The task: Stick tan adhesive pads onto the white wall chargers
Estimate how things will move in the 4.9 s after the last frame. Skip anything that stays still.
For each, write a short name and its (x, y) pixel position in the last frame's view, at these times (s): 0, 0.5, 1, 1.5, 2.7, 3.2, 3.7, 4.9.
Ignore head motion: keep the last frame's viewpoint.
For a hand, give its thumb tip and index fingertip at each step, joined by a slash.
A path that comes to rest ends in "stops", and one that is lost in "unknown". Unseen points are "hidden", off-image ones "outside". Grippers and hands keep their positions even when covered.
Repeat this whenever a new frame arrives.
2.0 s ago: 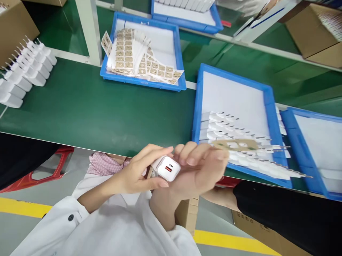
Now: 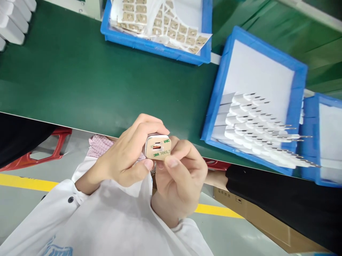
white wall charger: (156, 144) (157, 143) (155, 142) (152, 131) (177, 137) (247, 169) outside hidden
tan adhesive pad: (158, 148) (159, 146) (155, 142) (152, 130) (177, 135) hidden hidden hidden
left hand: (161, 164)/(175, 140) (162, 159)/(175, 136) (158, 152)/(167, 130) (148, 142)/(161, 123) (190, 133)/(181, 131) unknown
right hand: (167, 152)/(169, 167) (168, 151)/(170, 165) (160, 146)/(165, 162) (151, 126)/(156, 137) (221, 139)/(174, 144) (291, 195)/(229, 150) outside (307, 118)/(297, 116)

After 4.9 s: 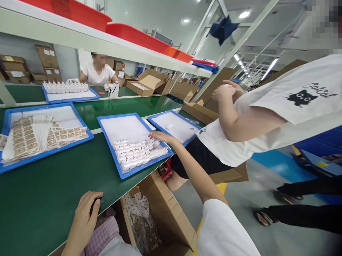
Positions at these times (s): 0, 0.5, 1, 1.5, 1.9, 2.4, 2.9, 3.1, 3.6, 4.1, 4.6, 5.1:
left hand: (98, 199)/(102, 196) (100, 199)/(103, 196) (99, 199)/(103, 196) (99, 200)/(103, 196) (99, 199)/(103, 196) (100, 199)/(103, 196) (100, 199)/(104, 197) (99, 200)/(104, 197) (100, 200)/(105, 198) (101, 199)/(107, 199) (47, 246)/(65, 239) outside
right hand: (149, 138)/(148, 138) (149, 144)/(149, 144) (139, 144)/(138, 143) (160, 142)/(159, 141) (160, 146)/(160, 145) (133, 142)/(127, 137) (116, 148)/(112, 145) (117, 146)/(115, 144) (142, 144)/(137, 143) (130, 132)/(126, 132) (40, 156)/(38, 149) (23, 156)/(31, 159)

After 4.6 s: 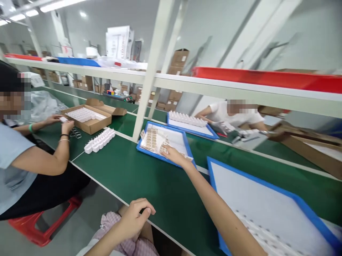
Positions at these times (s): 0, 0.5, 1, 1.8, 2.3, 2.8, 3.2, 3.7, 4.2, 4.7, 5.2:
sheet of tan adhesive pads: hidden (147, 140) (136, 182) (223, 188) (199, 198) (183, 206) (176, 211) (170, 189) (150, 192) (154, 191) (162, 194)
sheet of tan adhesive pads: hidden hidden (128, 207) (142, 185) (138, 192) (168, 135) (156, 138) (155, 143) stops
left hand: (151, 206)/(154, 215) (127, 189)/(131, 196) (131, 165)/(140, 176) (136, 200)/(139, 185) (106, 196)/(122, 188) (156, 115)/(155, 115) (162, 149)/(159, 144) (153, 196)/(164, 213) (141, 211)/(141, 222) (145, 162)/(142, 163) (161, 165)/(162, 165)
right hand: (159, 153)/(159, 148) (150, 146)/(151, 150) (142, 205)/(135, 206) (265, 190)/(252, 187) unknown

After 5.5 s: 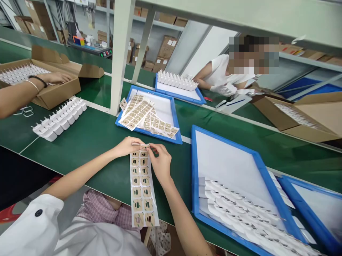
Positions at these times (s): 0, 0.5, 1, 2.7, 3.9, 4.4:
sheet of tan adhesive pads: (143, 186) (148, 193) (145, 196) (142, 173) stops
white wall charger: hidden hidden hidden (56, 148) (138, 201) (131, 202)
tan adhesive pad: hidden hidden (135, 158) (153, 171) (160, 205) (162, 218)
left hand: (144, 148)/(146, 148) (146, 148)/(143, 152) (142, 149)/(139, 153) (63, 150)/(62, 144) (142, 214)/(144, 192) (137, 202)/(137, 200)
right hand: (148, 148)/(147, 145) (147, 150)/(143, 151) (140, 156)/(138, 158) (149, 182)/(151, 182) (159, 210)/(157, 223) (159, 220)/(157, 234)

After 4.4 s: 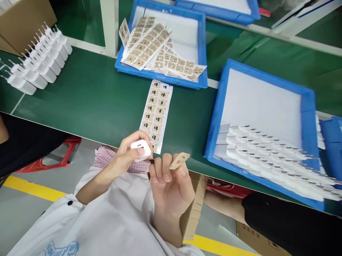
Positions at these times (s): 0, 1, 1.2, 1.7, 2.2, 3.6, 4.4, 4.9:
white wall charger: (141, 149) (146, 154) (144, 155) (143, 158) (145, 158) (147, 157) (148, 156) (147, 153)
tan adhesive pad: (180, 161) (170, 154) (158, 163) (149, 163) (150, 161) (151, 160) (151, 159) (148, 154)
left hand: (147, 149)/(147, 147) (150, 162)/(158, 147) (145, 168)/(155, 150) (149, 184)/(156, 155) (151, 182)/(158, 154) (152, 178)/(159, 152) (153, 171)/(158, 153) (151, 163)/(157, 148)
right hand: (176, 163)/(172, 175) (174, 157)/(170, 172) (167, 163)/(166, 179) (157, 166)/(156, 181) (158, 166)/(157, 180) (158, 165)/(158, 177) (156, 162)/(156, 176) unknown

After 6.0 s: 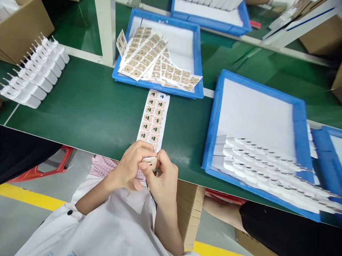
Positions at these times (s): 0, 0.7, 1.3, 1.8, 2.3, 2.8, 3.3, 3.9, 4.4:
white wall charger: (149, 163) (153, 160) (155, 162) (180, 183) (250, 195) hidden hidden hidden hidden
tan adhesive pad: (150, 164) (153, 161) (155, 161) (181, 184) hidden hidden hidden hidden hidden
left hand: (137, 192)/(158, 156) (148, 182)/(161, 156) (162, 169)/(160, 156) (180, 173)/(185, 172) (198, 176)/(208, 158) (134, 133)/(136, 131) (138, 146)/(144, 136) (140, 153)/(147, 143) (149, 156)/(156, 151)
right hand: (139, 159)/(156, 171) (144, 152)/(160, 166) (156, 161)/(159, 169) (205, 188)/(182, 170) (278, 208)/(262, 180) outside outside (152, 155)/(155, 143) (155, 159)/(155, 153)

